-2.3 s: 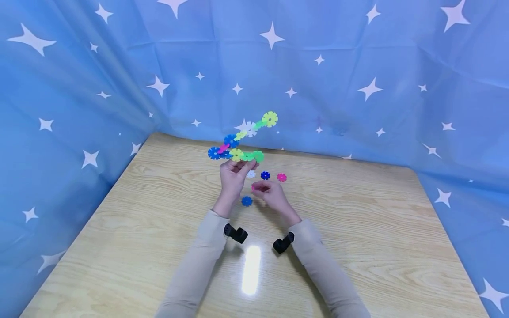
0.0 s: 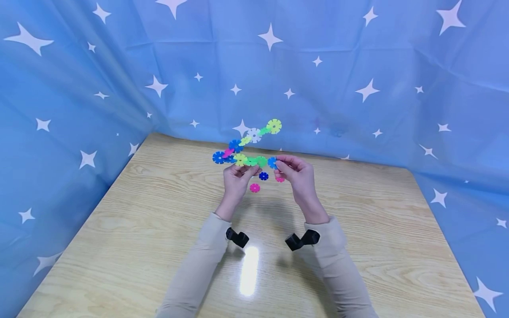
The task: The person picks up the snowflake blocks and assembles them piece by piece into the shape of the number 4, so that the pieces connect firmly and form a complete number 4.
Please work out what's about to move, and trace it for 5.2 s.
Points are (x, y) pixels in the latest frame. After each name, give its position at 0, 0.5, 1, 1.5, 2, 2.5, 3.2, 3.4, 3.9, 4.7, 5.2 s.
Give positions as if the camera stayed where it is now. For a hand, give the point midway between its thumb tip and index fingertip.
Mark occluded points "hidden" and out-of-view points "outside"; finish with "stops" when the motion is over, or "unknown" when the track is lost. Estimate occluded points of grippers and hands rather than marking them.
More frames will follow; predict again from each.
pink snowflake block: (254, 187) (254, 187) (254, 187) (254, 187) (254, 187) (254, 187) (255, 188) (255, 188) (260, 181) (277, 163) (276, 163)
right hand: (283, 160) (281, 158) (281, 154) (278, 157) (271, 167) (261, 183) (259, 189) (260, 189) (267, 179) (287, 162) (286, 164)

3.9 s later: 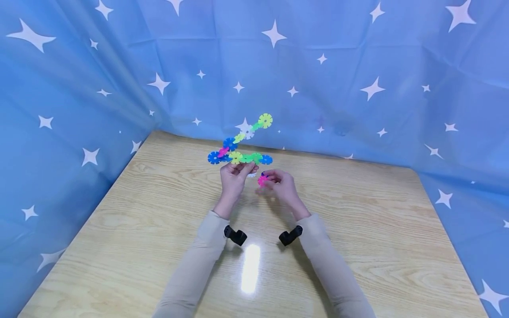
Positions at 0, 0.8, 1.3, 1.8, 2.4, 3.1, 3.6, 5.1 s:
pink snowflake block: (262, 180) (280, 163) (280, 163) (277, 164) (275, 160) stops
right hand: (270, 178) (290, 161) (289, 163) (286, 165) (289, 162) (288, 171) (287, 174) (291, 181)

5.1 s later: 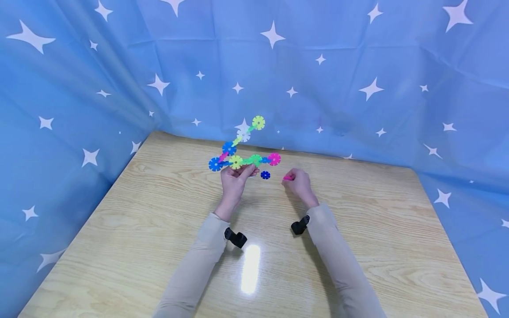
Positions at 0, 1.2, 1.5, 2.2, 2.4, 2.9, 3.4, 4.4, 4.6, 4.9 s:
multicolored snowflake block assembly: (236, 162) (243, 169) (243, 170) (243, 176) (242, 174) (241, 172) (242, 172) (242, 171) (237, 169) (234, 167)
pink snowflake block: (288, 178) (267, 179) (268, 180) (271, 184) (270, 184) (270, 177) (266, 172) (267, 171) (260, 169) (258, 167)
right hand: (291, 181) (273, 171) (273, 171) (273, 175) stops

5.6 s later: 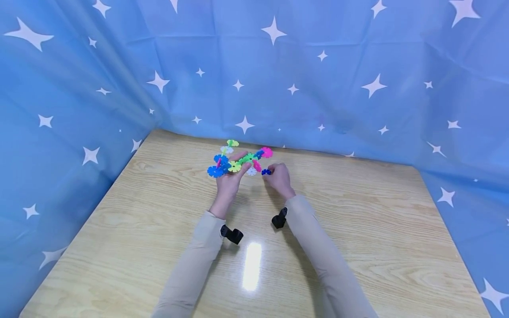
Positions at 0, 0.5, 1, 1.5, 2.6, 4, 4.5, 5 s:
multicolored snowflake block assembly: (235, 166) (234, 166) (235, 167) (235, 168) (238, 170) (243, 164) stops
light blue snowflake block: (259, 154) (258, 154) (259, 155) (259, 155) (261, 156) (272, 159) stops
pink snowflake block: (266, 152) (265, 152) (266, 153) (266, 154) (268, 153) (281, 157) stops
left hand: (255, 157) (254, 157) (255, 158) (255, 159) (259, 160) (265, 162) (268, 162) (268, 165)

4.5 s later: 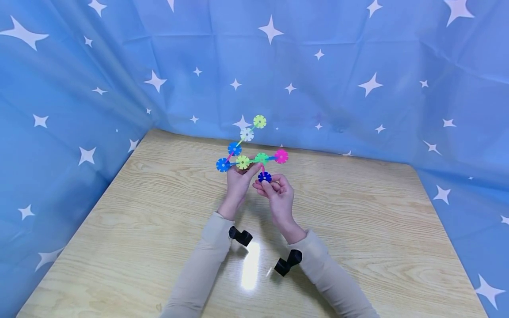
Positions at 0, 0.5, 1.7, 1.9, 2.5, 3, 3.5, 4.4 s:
multicolored snowflake block assembly: (243, 162) (241, 160) (227, 157) (226, 157) (226, 157) (224, 158) (227, 160) (236, 162)
light blue snowflake block: (271, 158) (271, 158) (258, 155) (258, 155) (257, 155) (255, 156) (257, 157) (262, 162)
pink snowflake block: (282, 156) (281, 157) (269, 153) (269, 153) (268, 154) (265, 154) (267, 155) hidden
pink snowflake block: (263, 168) (262, 167) (247, 164) (247, 164) (246, 164) (244, 165) (246, 165) (254, 169)
dark blue snowflake block: (265, 178) (263, 177) (249, 171) (249, 170) (247, 171) (245, 172) (247, 172) (253, 174)
white snowflake block: hidden hidden hidden hidden hidden (257, 170) (276, 151) (260, 150)
left hand: (266, 161) (266, 164) (252, 160) (252, 159) (251, 158) (249, 159) (249, 164) (256, 162)
right hand: (270, 181) (269, 180) (260, 172) (259, 169) (257, 170) (262, 170) (282, 152) (267, 148)

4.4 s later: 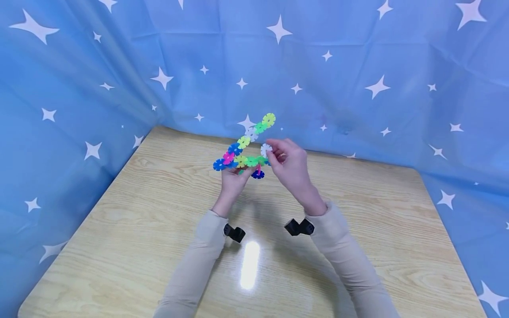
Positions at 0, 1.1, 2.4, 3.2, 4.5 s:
multicolored snowflake block assembly: (241, 161) (239, 162) (219, 161) (216, 162) (228, 164)
light blue snowflake block: (267, 162) (267, 165) (248, 161) (245, 162) (257, 165)
pink snowflake block: hidden (279, 160) (258, 160) (254, 162) (266, 165)
pink snowflake block: (258, 169) (258, 171) (237, 169) (234, 170) (246, 173)
dark blue snowflake block: (258, 174) (258, 176) (237, 175) (234, 176) (245, 179)
white snowflake block: (266, 150) (260, 153) (240, 153) (236, 154) (249, 157)
dark green snowflake block: (241, 172) (241, 172) (241, 172) (242, 170) (264, 146)
left hand: (261, 162) (262, 164) (242, 165) (238, 166) (251, 169)
right hand: (273, 147) (264, 153) (257, 156) (245, 172) (274, 144)

